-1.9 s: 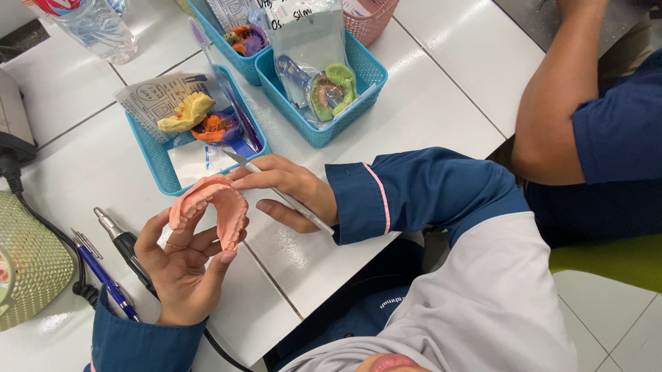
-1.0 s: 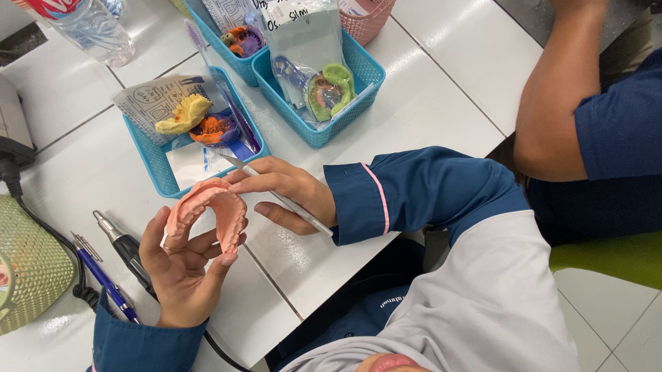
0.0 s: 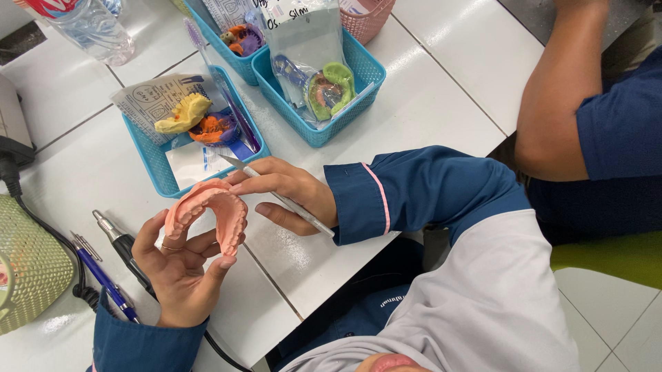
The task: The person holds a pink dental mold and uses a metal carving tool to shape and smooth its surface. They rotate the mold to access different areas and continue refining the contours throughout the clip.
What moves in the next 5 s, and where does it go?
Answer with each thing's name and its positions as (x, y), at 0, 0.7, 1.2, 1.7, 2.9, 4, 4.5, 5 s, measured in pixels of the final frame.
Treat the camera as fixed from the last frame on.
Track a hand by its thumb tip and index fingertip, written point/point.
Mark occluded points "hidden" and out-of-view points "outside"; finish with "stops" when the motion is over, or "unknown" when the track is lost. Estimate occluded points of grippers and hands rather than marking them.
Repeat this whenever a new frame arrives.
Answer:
pink dental mold: (213, 207) (206, 216) (207, 208) (207, 204) (209, 198) (206, 193) (208, 193) (196, 153)
metal carving knife: (279, 196) (273, 205) (275, 199) (276, 194) (278, 188) (277, 183) (264, 161) (254, 144)
left hand: (231, 256)/(164, 216) (228, 266)/(159, 225) (228, 259)/(158, 219) (228, 255)/(159, 214) (234, 250)/(162, 210) (229, 244)/(159, 205) (230, 248)/(159, 207) (218, 199)/(155, 154)
right hand: (259, 212)/(236, 191) (255, 217)/(230, 198) (256, 212)/(231, 191) (256, 208)/(231, 186) (259, 202)/(234, 178) (258, 199)/(234, 175) unknown

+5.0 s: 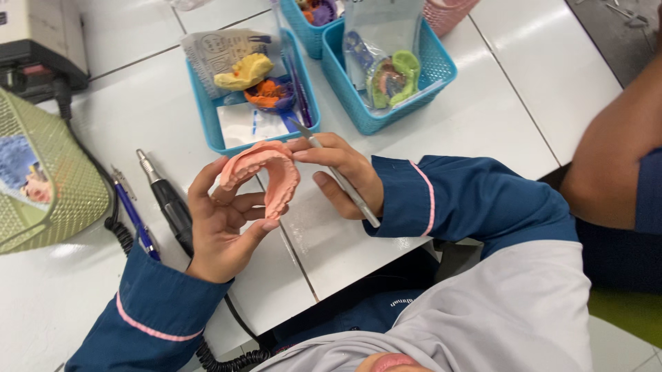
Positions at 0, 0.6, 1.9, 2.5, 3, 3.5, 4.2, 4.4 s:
pink dental mold: (268, 168) (223, 154) (213, 171) (217, 188) (218, 197) stops
metal carving knife: (336, 174) (324, 172) (313, 205) (323, 214) stops
left hand: (277, 220)/(223, 160) (242, 214)/(183, 134) (240, 206)/(203, 145) (247, 205)/(202, 166) (244, 210)/(226, 155) (246, 214)/(218, 162) (248, 209)/(211, 160) (250, 207)/(219, 164)
right hand: (318, 169)/(298, 151) (313, 186)/(279, 156) (292, 199)/(282, 190) (297, 216)/(283, 197) (296, 213)/(279, 201) (295, 214)/(275, 201) (296, 205)/(269, 193) (297, 208)/(271, 197)

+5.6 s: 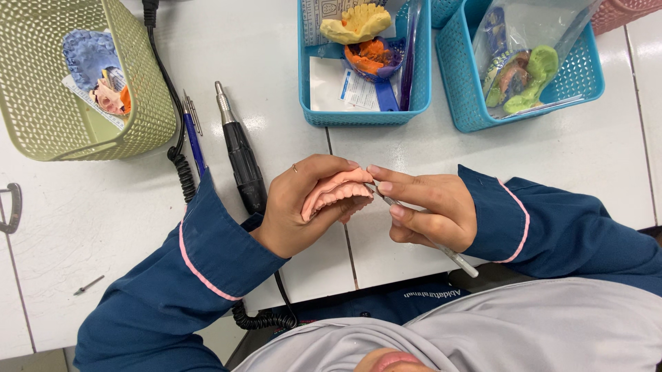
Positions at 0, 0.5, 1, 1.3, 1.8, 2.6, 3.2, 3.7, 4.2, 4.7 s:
pink dental mold: (338, 192) (344, 193) (366, 167) (365, 152) (398, 161) (379, 157) (373, 160) (376, 161) (370, 180) (360, 185)
metal carving knife: (423, 229) (431, 232) (461, 211) (464, 213) (475, 225) (463, 215) (460, 216) (459, 208) (459, 221) (458, 221)
left hand: (358, 202)/(352, 167) (359, 200)/(357, 166) (373, 174)/(362, 139) (364, 182)/(364, 128) (367, 200)/(364, 119) (360, 180)/(364, 122) (359, 187)/(364, 123) (367, 198)/(362, 125) (377, 222)/(358, 135) (371, 224)/(358, 145)
right hand: (386, 214)/(393, 205) (393, 214)/(401, 208) (427, 194)/(438, 190) (431, 199)/(448, 194) (441, 211)/(455, 202) (432, 215)/(438, 202) (431, 218)/(435, 210) (436, 210)/(442, 204) (431, 224)/(444, 214) (434, 223)/(447, 216)

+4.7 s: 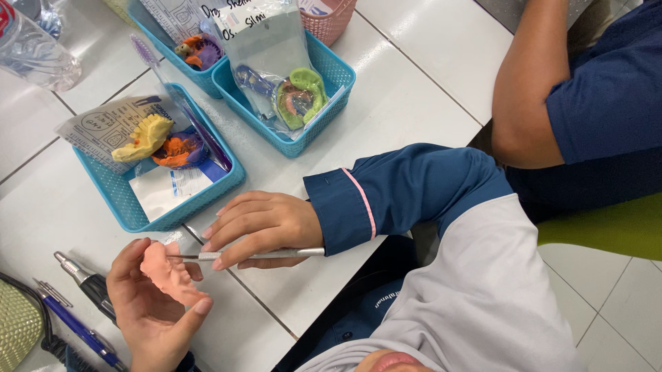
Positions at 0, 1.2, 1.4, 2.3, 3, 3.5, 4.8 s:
pink dental mold: (170, 275) (181, 273) (187, 268) (214, 265) (220, 270) (218, 269) (210, 266)
metal carving knife: (248, 254) (263, 243) (262, 216) (257, 207) (274, 216) (278, 218) (266, 214)
left hand: (209, 298)/(143, 244) (224, 280)/(127, 322) (230, 278)/(152, 339) (248, 283)/(188, 341) (249, 284)/(207, 342) (241, 292)/(246, 289) (235, 284)/(240, 282)
right hand: (237, 267)/(218, 264) (248, 260)/(231, 248) (241, 233)/(232, 229) (235, 217)/(236, 226) (237, 244)/(235, 245) (240, 245)/(238, 245) (248, 247)/(232, 237)

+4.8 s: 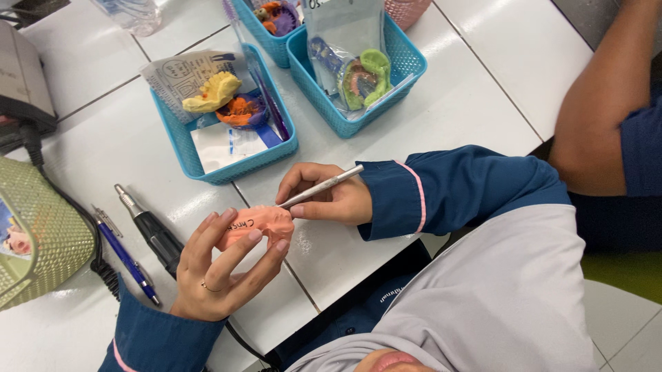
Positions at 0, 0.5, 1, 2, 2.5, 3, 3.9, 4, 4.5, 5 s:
pink dental mold: (259, 225) (252, 222) (249, 221) (252, 219) (247, 208) (244, 207) (239, 201) (238, 201) (223, 191) (210, 193)
metal carving knife: (319, 187) (304, 172) (301, 164) (306, 161) (311, 148) (307, 151) (310, 162) (309, 161) (289, 150) (292, 186)
left hand: (276, 247)/(286, 245) (266, 239)/(278, 239) (267, 239)/(277, 237) (268, 238)/(278, 238) (260, 231)/(272, 228) (262, 233)/(263, 226) (249, 223)/(261, 220) (248, 224)/(260, 221) (249, 215)/(235, 205) (167, 211)/(210, 163)
right hand: (297, 214)/(283, 202) (287, 196)/(277, 194) (288, 181)/(280, 186) (291, 178)/(287, 187) (296, 164)/(289, 171) (297, 162)/(285, 159) (291, 176)/(279, 173) (290, 175)/(278, 172) (281, 158)/(264, 156) (285, 187)/(274, 180)

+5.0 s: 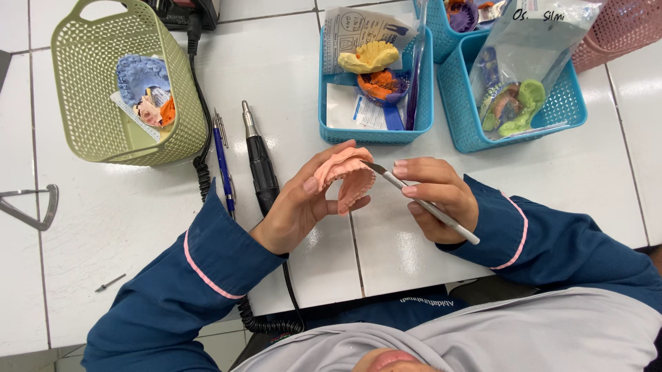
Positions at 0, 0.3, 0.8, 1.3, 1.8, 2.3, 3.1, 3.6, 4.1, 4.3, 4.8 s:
pink dental mold: (346, 174) (346, 180) (343, 183) (344, 182) (345, 190) (350, 198) (348, 194) (347, 193) (348, 197) (350, 197) (358, 204)
metal carving knife: (421, 203) (433, 206) (436, 213) (440, 203) (425, 220) (445, 227) (457, 200) (455, 196) (458, 214) (461, 215) (470, 213)
left hand: (313, 176)/(350, 144) (312, 184)/(351, 149) (311, 187)/(347, 153) (303, 179)/(349, 153) (309, 187)/(343, 153) (326, 206)/(343, 161) (340, 223)/(341, 162) (350, 239)/(339, 155) (341, 245)/(342, 160) (344, 243)/(344, 159) (354, 258)/(360, 169)
right hand: (409, 199)/(411, 190) (415, 206)/(417, 189) (420, 211)/(417, 196) (425, 208)/(415, 192) (410, 224)/(414, 205) (424, 224)/(418, 210) (432, 210)/(425, 188) (436, 200)/(426, 187) (440, 215)/(416, 199) (416, 216)/(418, 198) (427, 211)/(411, 199)

